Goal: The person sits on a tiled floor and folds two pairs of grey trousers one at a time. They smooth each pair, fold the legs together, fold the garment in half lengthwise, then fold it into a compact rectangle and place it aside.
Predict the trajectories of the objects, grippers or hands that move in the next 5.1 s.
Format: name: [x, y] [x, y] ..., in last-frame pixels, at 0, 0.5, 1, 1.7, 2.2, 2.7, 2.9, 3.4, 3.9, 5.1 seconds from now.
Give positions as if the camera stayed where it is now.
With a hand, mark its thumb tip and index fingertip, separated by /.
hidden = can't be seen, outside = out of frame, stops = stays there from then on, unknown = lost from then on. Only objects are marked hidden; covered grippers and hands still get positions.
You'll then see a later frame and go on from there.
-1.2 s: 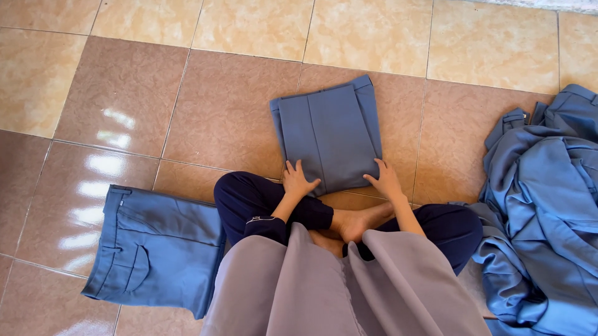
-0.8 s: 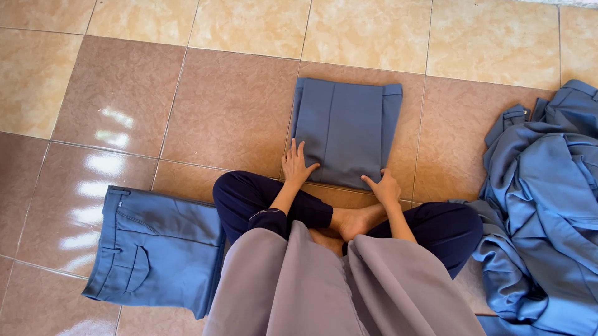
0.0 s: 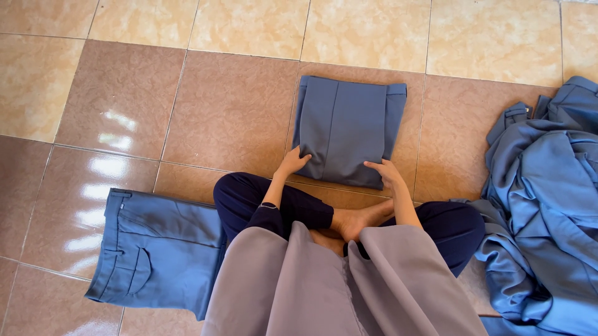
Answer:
folded grey trousers: [348, 132] [348, 131] [348, 131] [348, 134] [362, 130] [362, 120] [362, 123] [362, 123] [353, 125] [343, 132]
left hand: [313, 155]/[306, 145] [309, 156]/[302, 148] [312, 157]/[299, 149] [325, 177]/[317, 142] [350, 183]/[352, 154] [384, 165]/[384, 159] [372, 165]/[374, 166] [321, 153]/[308, 149] [307, 155]/[302, 149] [310, 157]/[302, 160]
right hand: [360, 162]/[369, 157] [366, 162]/[373, 158] [367, 158]/[379, 158] [375, 168]/[393, 164] [385, 147]/[396, 127] [307, 157]/[311, 141] [302, 173]/[310, 163] [403, 158]/[412, 154] [379, 168]/[392, 161] [378, 165]/[383, 169]

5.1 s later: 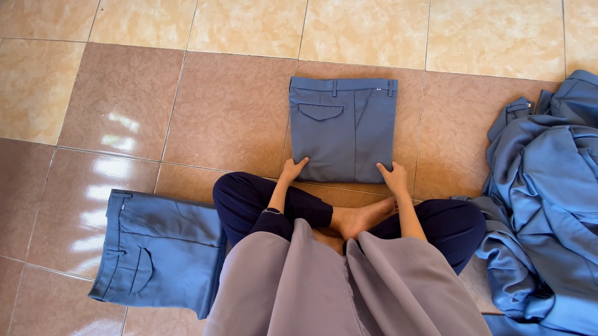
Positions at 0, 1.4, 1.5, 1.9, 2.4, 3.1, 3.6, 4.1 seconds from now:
folded grey trousers: [343, 131] [345, 133] [345, 132] [344, 134] [350, 141] [324, 128] [235, 150] [144, 215]
left hand: [310, 157]/[302, 159] [311, 156]/[302, 159] [312, 158]/[302, 160] [303, 146]/[291, 146] [317, 137]/[312, 138] [277, 131]/[281, 129] [184, 178]/[189, 177] [109, 272]/[119, 272]
right hand: [378, 163]/[384, 168] [379, 159]/[385, 160] [379, 158]/[385, 158] [379, 151]/[393, 149] [381, 136]/[390, 142] [367, 121]/[374, 119] [278, 125]/[287, 115] [180, 172]/[184, 158]

